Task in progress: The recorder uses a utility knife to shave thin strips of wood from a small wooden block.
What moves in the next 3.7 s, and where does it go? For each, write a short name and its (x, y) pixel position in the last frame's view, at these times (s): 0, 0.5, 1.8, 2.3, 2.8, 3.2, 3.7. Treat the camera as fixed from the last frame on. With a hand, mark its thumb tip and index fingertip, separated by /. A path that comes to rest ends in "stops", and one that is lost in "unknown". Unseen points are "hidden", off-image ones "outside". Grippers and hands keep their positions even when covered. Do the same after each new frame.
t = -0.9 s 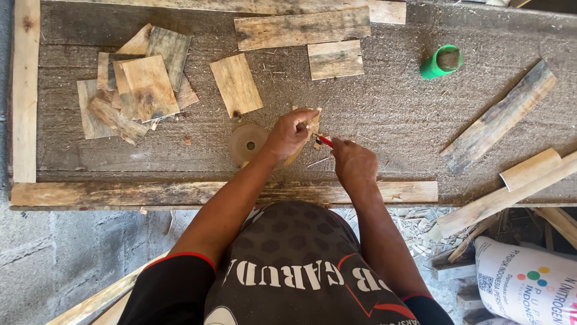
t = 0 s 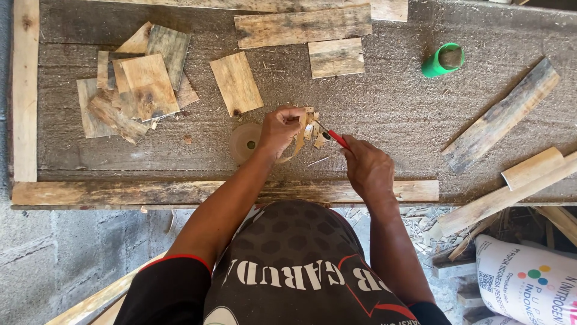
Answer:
red utility knife: (337, 138) (331, 138) (323, 136) (340, 140) (337, 137) (328, 136) (327, 136)
left hand: (300, 122)/(303, 112) (301, 124)/(302, 112) (308, 129)/(319, 119) (308, 121)/(310, 121) (303, 121)/(304, 118) (307, 127)/(311, 118) (308, 127)/(314, 117)
right hand: (342, 148)/(343, 137) (338, 148)/(339, 136) (332, 147)/(335, 143) (346, 150)/(349, 148) (344, 148)/(345, 139) (336, 148)/(337, 137) (335, 148)/(336, 136)

